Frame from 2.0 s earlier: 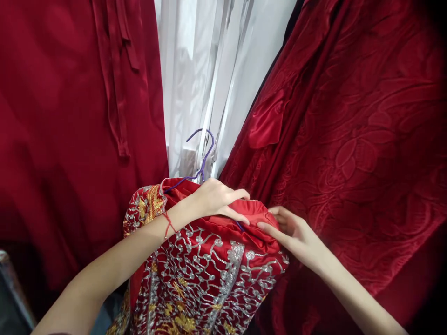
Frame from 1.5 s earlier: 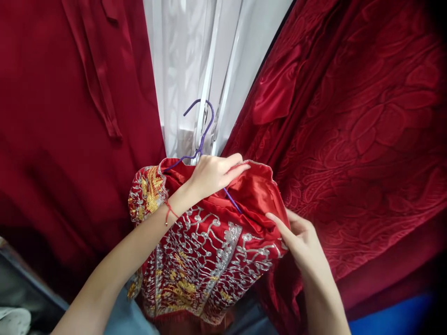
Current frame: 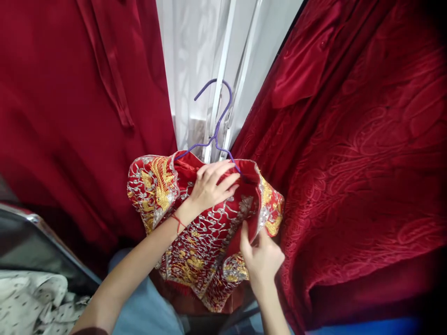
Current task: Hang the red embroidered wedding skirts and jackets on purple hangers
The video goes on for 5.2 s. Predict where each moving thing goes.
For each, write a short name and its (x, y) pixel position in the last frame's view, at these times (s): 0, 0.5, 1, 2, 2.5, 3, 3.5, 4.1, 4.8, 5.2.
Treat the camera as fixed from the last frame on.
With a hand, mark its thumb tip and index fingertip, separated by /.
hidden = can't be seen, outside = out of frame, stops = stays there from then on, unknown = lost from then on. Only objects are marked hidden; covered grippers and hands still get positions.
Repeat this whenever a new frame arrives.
red jacket with gold and silver embroidery: (206, 200) (206, 196) (203, 208) (209, 206) (206, 209) (214, 208) (205, 209) (218, 206) stops
left hand: (233, 183)/(237, 172) (231, 161)/(231, 156) (227, 148)/(234, 138) (215, 252)/(214, 249) (227, 262)/(227, 260) (209, 254)/(206, 249) (201, 258)/(200, 256) (169, 240)/(169, 246) (192, 263)/(190, 264) (170, 256)/(174, 255)
right hand: (243, 221)/(249, 233) (264, 204)/(263, 199) (215, 206)/(215, 204) (208, 264)/(205, 268) (272, 202)/(273, 189) (297, 215)/(302, 222) (280, 214)/(277, 217) (191, 220)/(201, 230) (210, 240)/(209, 246) (204, 257)/(203, 262)

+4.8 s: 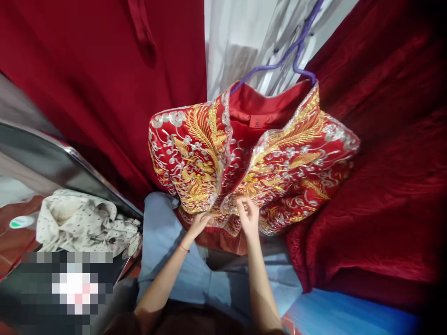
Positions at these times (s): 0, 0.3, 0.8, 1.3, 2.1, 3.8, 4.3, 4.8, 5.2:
red jacket with gold and silver embroidery: (248, 167) (245, 169) (246, 172) (243, 169) (240, 166) (234, 159) (234, 158) (234, 158) (238, 158)
left hand: (214, 215)/(212, 216) (194, 205)/(197, 205) (198, 223)/(194, 234) (155, 122)/(158, 134) (185, 127)/(177, 90) (214, 214)/(211, 217) (218, 215)/(216, 218) (218, 215)/(219, 218) (218, 219)/(216, 217)
right hand: (236, 200)/(233, 206) (225, 213)/(224, 216) unknown

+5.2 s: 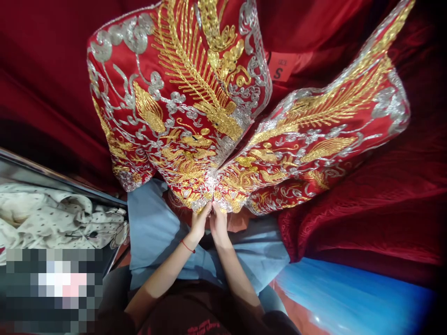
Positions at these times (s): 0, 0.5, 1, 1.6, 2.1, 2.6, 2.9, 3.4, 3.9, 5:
left hand: (210, 203)/(208, 200) (207, 201)/(203, 194) (206, 202)/(205, 198) (204, 201)/(203, 198) (211, 204)/(211, 205) (209, 193)/(211, 194) (213, 191)/(212, 195) (213, 190)/(212, 196) (211, 178)/(207, 181) (207, 172)/(204, 163)
right hand: (213, 202)/(212, 201) (211, 202)/(209, 206) (209, 199)/(207, 205) (208, 193)/(206, 201) (213, 186)/(209, 192) (214, 183)/(208, 192) (233, 148)/(218, 155) (257, 103)/(228, 109) (249, 112)/(242, 132) (210, 167)/(217, 160)

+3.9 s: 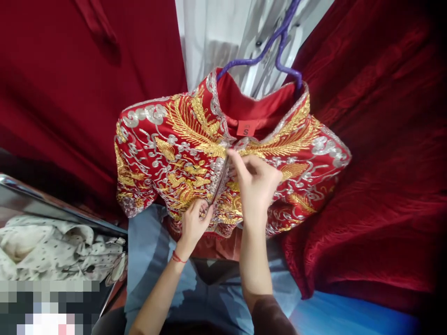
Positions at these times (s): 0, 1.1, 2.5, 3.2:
red jacket with gold and silver embroidery: (223, 167) (221, 166) (214, 200) (212, 200)
left hand: (209, 205)/(206, 208) (206, 197)/(203, 188) (128, 139)/(123, 118) (130, 150)/(111, 114)
right hand: (235, 155)/(232, 167) (209, 192)/(215, 185) (319, 142)/(306, 145) (303, 137)/(300, 137)

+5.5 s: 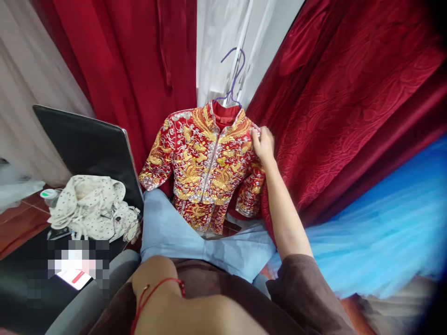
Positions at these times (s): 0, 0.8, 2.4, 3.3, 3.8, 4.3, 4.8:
red jacket with gold and silver embroidery: (212, 158) (214, 158) (219, 156) (212, 154) (224, 152) (237, 165) (240, 171)
right hand: (254, 130)/(255, 135) (216, 132)/(215, 142) unknown

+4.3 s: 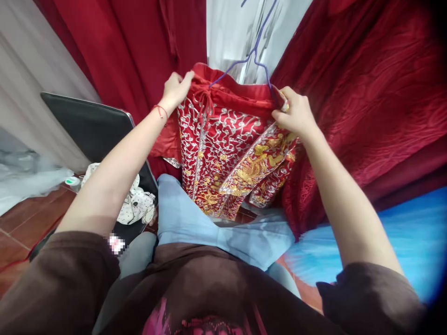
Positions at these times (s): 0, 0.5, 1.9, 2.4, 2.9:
red jacket with gold and silver embroidery: (255, 149) (259, 156) (256, 187) (227, 195) (213, 200)
left hand: (194, 71)/(189, 79) (218, 80)/(218, 84) (263, 229)/(272, 219) (205, 194)/(201, 196) (176, 203)/(174, 201)
right hand: (273, 109)/(273, 104) (267, 116)/(275, 115) (251, 225)/(257, 184) (263, 177)/(263, 164) (264, 173)/(267, 156)

